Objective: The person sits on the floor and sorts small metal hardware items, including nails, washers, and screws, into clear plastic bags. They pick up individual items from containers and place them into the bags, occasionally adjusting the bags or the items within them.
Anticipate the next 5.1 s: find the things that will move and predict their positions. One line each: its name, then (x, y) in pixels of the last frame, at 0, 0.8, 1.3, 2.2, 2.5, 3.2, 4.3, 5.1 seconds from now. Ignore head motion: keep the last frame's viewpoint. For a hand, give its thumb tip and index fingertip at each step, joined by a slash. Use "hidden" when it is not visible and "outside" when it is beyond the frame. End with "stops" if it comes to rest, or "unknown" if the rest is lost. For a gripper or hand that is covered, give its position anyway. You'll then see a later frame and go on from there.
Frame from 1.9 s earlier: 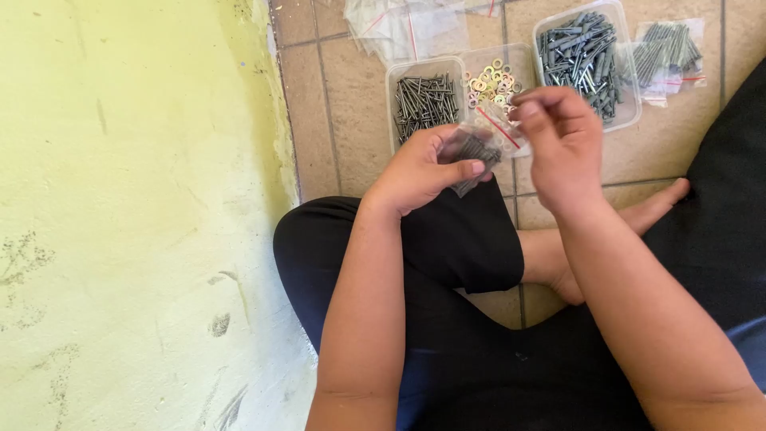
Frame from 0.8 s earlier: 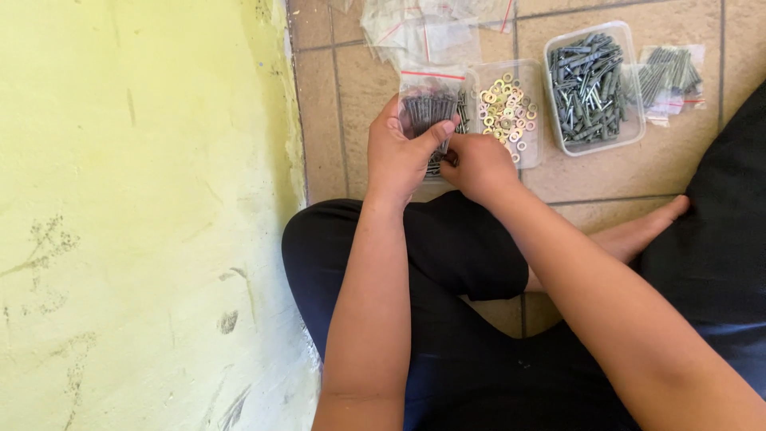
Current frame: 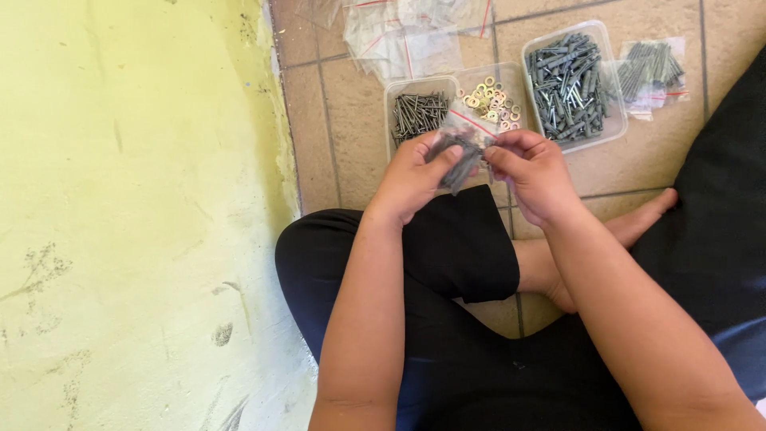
clear zip bag of nails: (462, 146) (468, 185) (470, 190) (472, 194) (472, 195) (469, 189) stops
small bunch of nails: (491, 151) (507, 152) (508, 155) (510, 156) (510, 154) (518, 141) (517, 146) (530, 126)
left hand: (461, 149)/(465, 139) (461, 160)/(474, 171) (465, 164)/(476, 178) (464, 166)/(482, 185) (465, 167)/(481, 188) (465, 163)/(480, 181) stops
right hand: (487, 151)/(493, 141) (504, 161)/(509, 147) (506, 164)/(511, 150) (512, 166)/(510, 153) (507, 164)/(507, 151) (518, 150)/(522, 128) (511, 160)/(534, 126) (530, 136)/(544, 120)

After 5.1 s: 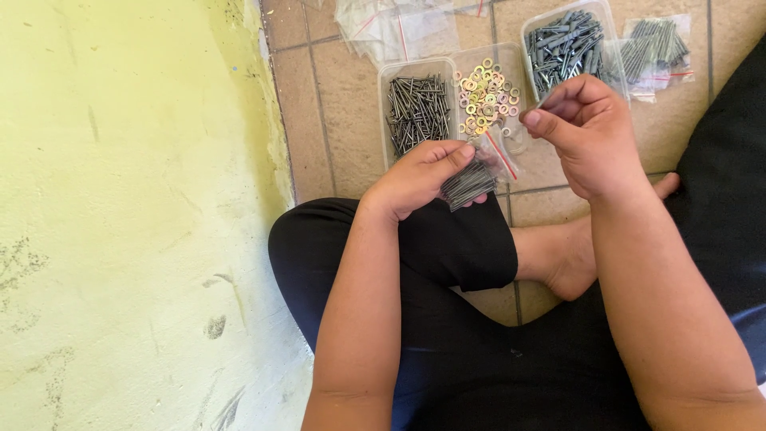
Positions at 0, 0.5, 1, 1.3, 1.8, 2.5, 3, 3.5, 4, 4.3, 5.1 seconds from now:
clear zip bag of nails: (475, 175) (474, 170) (475, 163) (477, 150) (469, 135) (486, 159) (485, 165) (488, 169) (477, 160) (486, 144) (462, 116)
small bunch of nails: (534, 109) (510, 132) (527, 115) (542, 107) (538, 123) (539, 108) (512, 130) (503, 131) hidden hidden hidden
left hand: (469, 150)/(486, 167) (468, 147)/(484, 165) (466, 141)/(485, 156) (471, 146)/(481, 143) (473, 160)/(474, 134) (488, 167)/(496, 156) (478, 140)/(493, 148) (482, 144)/(498, 154) (475, 130)/(494, 145) (496, 157)/(499, 140) (470, 125)/(465, 110)
right hand: (534, 120)/(549, 103) (525, 134)/(512, 125) (541, 118)/(556, 101) (546, 114)/(542, 101) (558, 103)/(575, 88) (564, 97)/(591, 92) (526, 114)/(554, 107) (511, 121)/(536, 113) (487, 141)/(491, 127) (499, 134)/(519, 102) (474, 145)/(490, 125)

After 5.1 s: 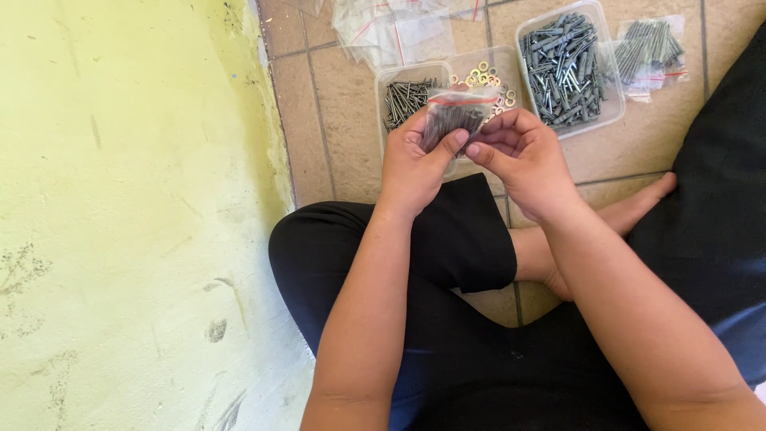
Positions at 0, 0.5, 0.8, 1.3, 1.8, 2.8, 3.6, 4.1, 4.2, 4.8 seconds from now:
clear zip bag of nails: (457, 120) (464, 120) (466, 124) (466, 126) (469, 126) (470, 137) (479, 174) (481, 183) (480, 183) (477, 175)
left hand: (465, 128)/(460, 113) (474, 133)/(465, 117) (477, 141)/(467, 114) (477, 141)/(464, 113) (477, 142)/(462, 109) (473, 143)/(464, 117) (483, 181)/(486, 161) (484, 187)/(485, 168) (480, 187)/(483, 168) (490, 169)/(488, 156)
right hand: (470, 147)/(486, 128) (469, 151)/(483, 132) (465, 150)/(481, 140) (467, 147)/(489, 137) (472, 149)/(492, 143) (479, 157)/(500, 110) (483, 156)/(493, 156) (480, 162)/(492, 159) (479, 168)/(490, 156) (501, 179)/(510, 164)

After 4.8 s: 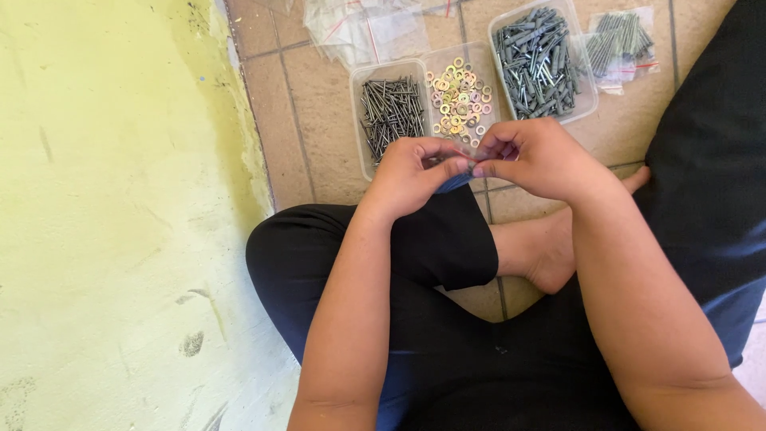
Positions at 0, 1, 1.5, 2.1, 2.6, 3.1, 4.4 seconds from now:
clear zip bag of nails: (455, 172) (455, 154) (456, 150) (458, 145) (472, 150) (463, 146) (478, 166)
left hand: (467, 167)/(465, 153) (449, 128)/(448, 125) (450, 128)/(449, 124) (444, 150)/(448, 102) (458, 136)/(453, 136) (447, 125)/(444, 127) (479, 173)/(476, 162)
right hand: (479, 176)/(486, 161) (480, 160)/(490, 147) (477, 154)/(486, 145) (468, 175)/(476, 165) (488, 129)/(499, 128) (481, 124)/(488, 129) (477, 134)/(487, 133)

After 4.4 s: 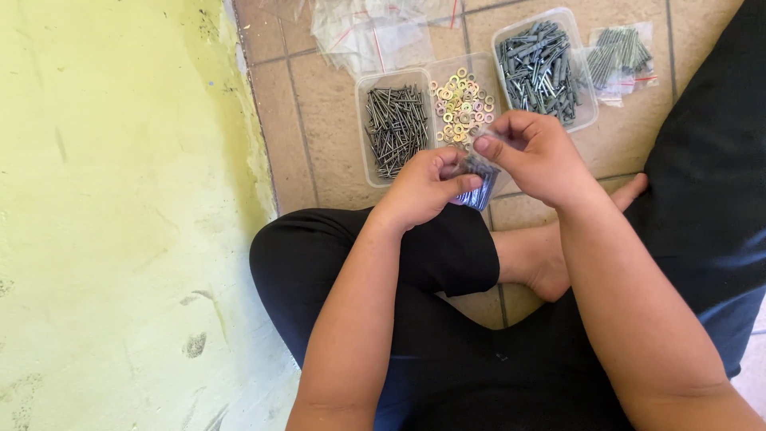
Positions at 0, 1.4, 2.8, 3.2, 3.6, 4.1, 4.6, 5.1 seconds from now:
clear zip bag of nails: (478, 175) (500, 133) (621, 58) stops
empty clear zip bag: hidden hidden hidden (448, 37) (438, 36) (510, 265) (498, 242) (483, 255)
left hand: (479, 181)/(476, 170) (443, 172)/(448, 151) (447, 167)/(458, 153) (447, 175)/(456, 161) (436, 165)/(444, 151) (507, 247)/(511, 235) (502, 233)/(487, 222) (469, 240)/(467, 239)
right hand: (477, 143)/(487, 143) (517, 143)/(516, 131) (489, 67)/(482, 56) (463, 47)/(465, 32) (458, 16)/(461, 13) (529, 223)/(538, 242) (541, 225)/(545, 232) (535, 230)/(537, 233)

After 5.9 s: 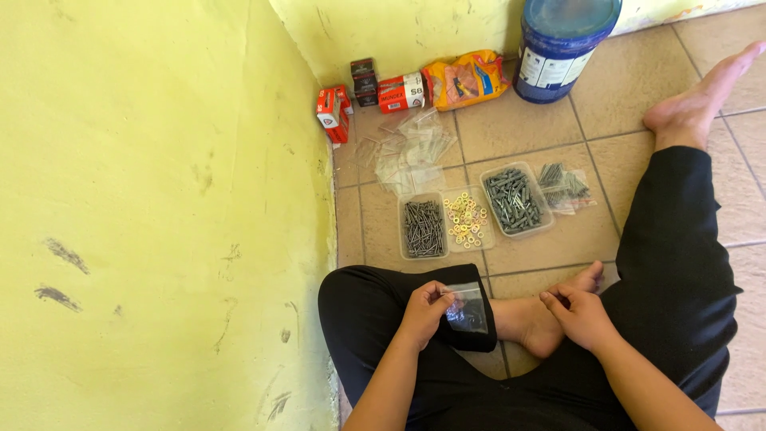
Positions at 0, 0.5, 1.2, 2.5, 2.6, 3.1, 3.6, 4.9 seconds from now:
empty clear zip bag: (466, 308) (456, 310) (469, 279) (433, 213) (434, 213) (466, 233) (473, 254) (473, 248)
few thin nails: hidden hidden hidden (460, 248) (477, 241) (495, 229) (498, 215) (484, 226)
left hand: (457, 296)/(455, 295) (454, 293)/(453, 288) (473, 266)/(468, 267) (428, 198)/(426, 195) (428, 199)/(427, 195) (456, 217)/(448, 219) (481, 242)/(476, 238) (476, 237)/(470, 235)
right hand: (545, 298)/(546, 305) (535, 295)/(535, 297) (544, 290)/(546, 293) (457, 254)/(465, 248) (479, 242)/(481, 240) (500, 226)/(494, 223) (498, 219)/(506, 200) (488, 231)/(487, 223)

